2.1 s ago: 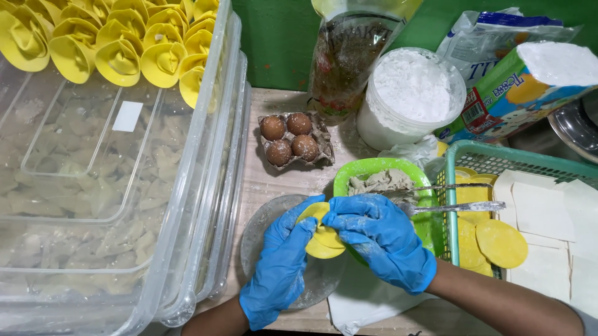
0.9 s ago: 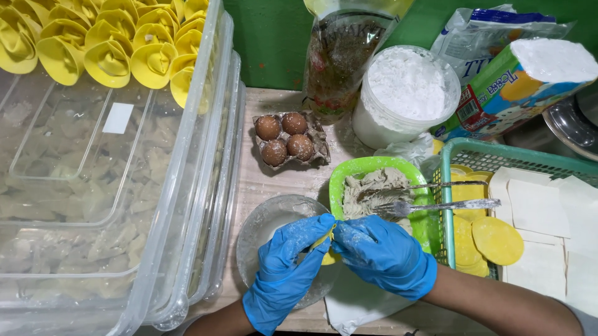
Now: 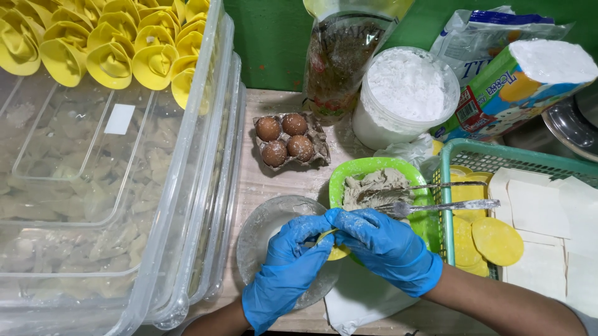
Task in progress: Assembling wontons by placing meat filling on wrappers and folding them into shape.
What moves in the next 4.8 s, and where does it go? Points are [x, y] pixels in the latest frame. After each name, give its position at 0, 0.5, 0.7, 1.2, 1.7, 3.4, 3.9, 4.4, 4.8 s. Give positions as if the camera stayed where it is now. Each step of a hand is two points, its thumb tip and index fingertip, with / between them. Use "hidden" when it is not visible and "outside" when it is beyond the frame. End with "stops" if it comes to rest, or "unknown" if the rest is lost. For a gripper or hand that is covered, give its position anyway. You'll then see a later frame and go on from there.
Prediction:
folded yellow wonton: [333, 245] [323, 244] [328, 250] [322, 235] [226, 106] [155, 79] [144, 86] stops
round yellow wonton wrapper: [498, 241] [498, 241] [498, 241] [498, 241] [498, 241] [498, 241] [498, 241] [494, 241] [481, 242]
left hand: [331, 237]/[332, 215] [334, 247]/[336, 222] [329, 248]/[339, 235] [331, 247]/[323, 200] outside/[37, 225] [131, 186]/[116, 121] unknown
right hand: [339, 240]/[336, 215] [341, 231]/[344, 230] [344, 236]/[340, 238] [338, 228]/[333, 225] [203, 80]/[194, 97] [339, 252]/[368, 123] [370, 308]/[461, 235] [528, 233]/[514, 242] [455, 237]/[447, 224]

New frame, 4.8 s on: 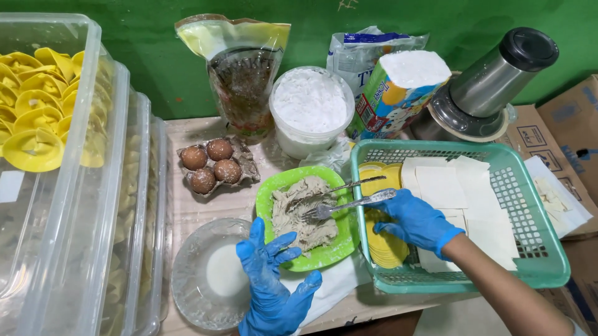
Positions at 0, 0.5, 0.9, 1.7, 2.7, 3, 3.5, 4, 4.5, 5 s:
round yellow wonton wrapper: [397, 227] [389, 229] [383, 231] hidden [304, 259] [267, 241] stops
metal fork: [349, 204] [349, 204] [349, 204] [349, 204] [349, 204] [325, 213] [318, 208] [315, 216] [318, 219] [314, 209]
left hand: [315, 271]/[249, 239] [309, 275]/[245, 246] [309, 274]/[259, 229] [310, 274]/[282, 238] [291, 257]/[307, 234] [259, 255]/[251, 229] [255, 255]/[253, 231] [274, 258]/[268, 232] [263, 255]/[260, 230] [263, 253]/[261, 228]
right hand: [380, 225]/[373, 215] [380, 222]/[369, 209] [393, 218]/[384, 210] [387, 209]/[378, 200] [317, 236]/[301, 233] [351, 216]/[332, 217] [346, 220]/[324, 206] [343, 231]/[320, 211] [338, 232]/[327, 214] [346, 226]/[320, 209]

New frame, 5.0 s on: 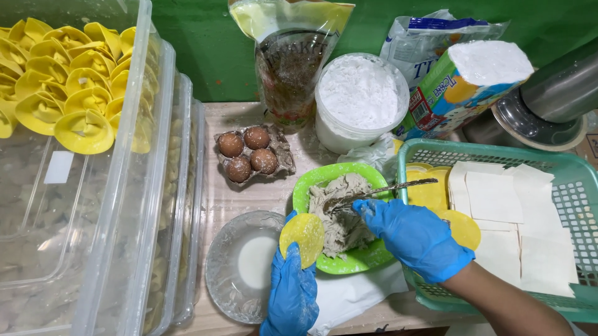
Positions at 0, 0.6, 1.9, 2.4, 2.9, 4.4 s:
round yellow wonton wrapper: [302, 240] [302, 241] [293, 236] [293, 235] [293, 235] [324, 237]
metal fork: [349, 207] [376, 204] [374, 211] [378, 207] [378, 206] [391, 230]
left hand: [296, 249]/[294, 222] [295, 251]/[296, 225] [282, 247]/[274, 220] [283, 251]/[282, 229] [283, 248]/[283, 225] [326, 271]/[326, 256]
right hand: [383, 228]/[357, 208] [373, 202]/[372, 215] [361, 225]/[341, 213] [364, 211]/[347, 207] [363, 206]/[342, 195] [348, 239]/[357, 237]

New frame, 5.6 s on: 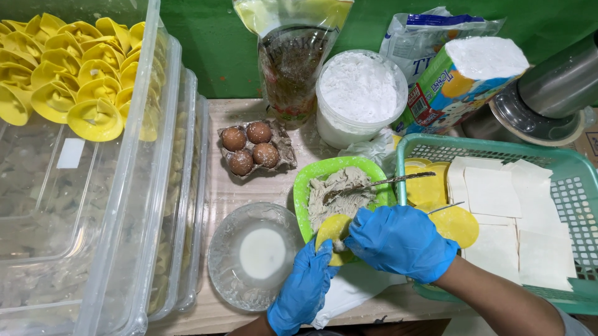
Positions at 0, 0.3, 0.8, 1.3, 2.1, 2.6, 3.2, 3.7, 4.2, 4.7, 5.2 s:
round yellow wonton wrapper: [333, 235] [337, 241] [335, 240] [311, 229] [320, 239] [322, 241] [324, 239] [317, 232] [317, 234] [316, 234] [323, 238]
metal fork: [402, 222] [411, 223] [432, 214] [399, 214] stops
dollop of meat filling: [338, 245] [341, 245] [344, 243] [320, 230] [334, 244] [335, 251] [336, 243] [328, 234] [330, 241] stops
left hand: [324, 256]/[321, 231] [333, 254]/[335, 232] [320, 250]/[326, 236] [316, 250]/[303, 227] [312, 241]/[323, 216] [309, 240]/[323, 221] [308, 240]/[321, 221] [306, 237]/[316, 218] [314, 239]/[327, 218] [318, 247]/[327, 228] [313, 243]/[318, 215]
right hand: [357, 228]/[372, 238] [359, 229]/[375, 239] [355, 238]/[390, 221] [365, 213]/[362, 199] [329, 258]/[320, 234] [331, 262]/[319, 242] [342, 246]/[325, 210] [360, 227]/[340, 219] [326, 247]/[326, 229] [318, 266]/[324, 241] [350, 256]/[319, 232]

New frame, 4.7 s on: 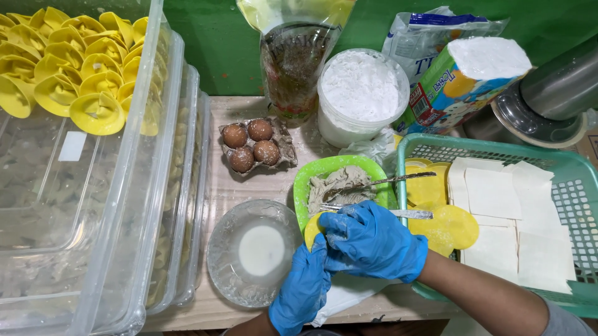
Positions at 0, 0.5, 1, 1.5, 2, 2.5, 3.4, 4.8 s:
round yellow wonton wrapper: [316, 231] [322, 234] [329, 241] [318, 236] [297, 230] [244, 237] [272, 231] [283, 244]
dollop of meat filling: [331, 238] [332, 239] [340, 249] [327, 246] [309, 234] [257, 236] [287, 231] [292, 240]
left hand: [317, 244]/[326, 226] [312, 239]/[318, 212] [316, 237]/[334, 222] [303, 234]/[319, 221] [283, 236]/[293, 213] [222, 243]/[238, 217] [262, 234]/[283, 213] [282, 244]/[297, 230]
right hand: [317, 262]/[324, 237] [349, 251]/[319, 227] [333, 241]/[309, 202] [354, 243]/[316, 237] [359, 215]/[344, 203] [298, 238]/[300, 242] [305, 241]/[290, 239] [297, 236]/[298, 230]

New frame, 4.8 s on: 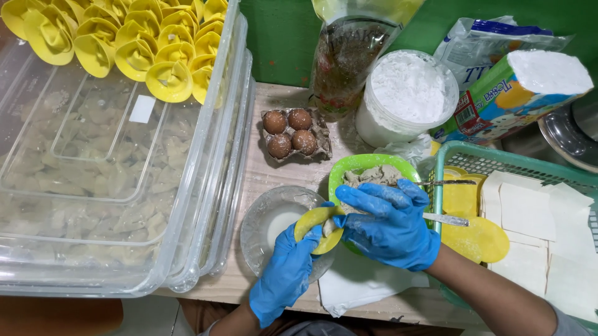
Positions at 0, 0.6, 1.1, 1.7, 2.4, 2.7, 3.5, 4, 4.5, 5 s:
dollop of meat filling: [329, 228] [333, 234] [330, 233] [330, 236] [329, 240] [329, 237] hidden hidden hidden hidden
left hand: [318, 230]/[333, 218] [346, 253]/[335, 209] [340, 248]/[328, 209] [343, 254]/[338, 218] [345, 253]/[335, 214] [329, 246]/[330, 215] [337, 245]/[333, 215] [324, 230]/[333, 213] [321, 234]/[331, 215] [335, 236]/[338, 213]
right hand: [335, 223]/[337, 218] [341, 227]/[335, 219] [338, 239]/[322, 219] [339, 248]/[324, 244] [347, 240]/[330, 232] [338, 245]/[332, 229] [334, 233]/[345, 223] [331, 236]/[322, 221] [340, 230]/[321, 223] [342, 228]/[337, 192]

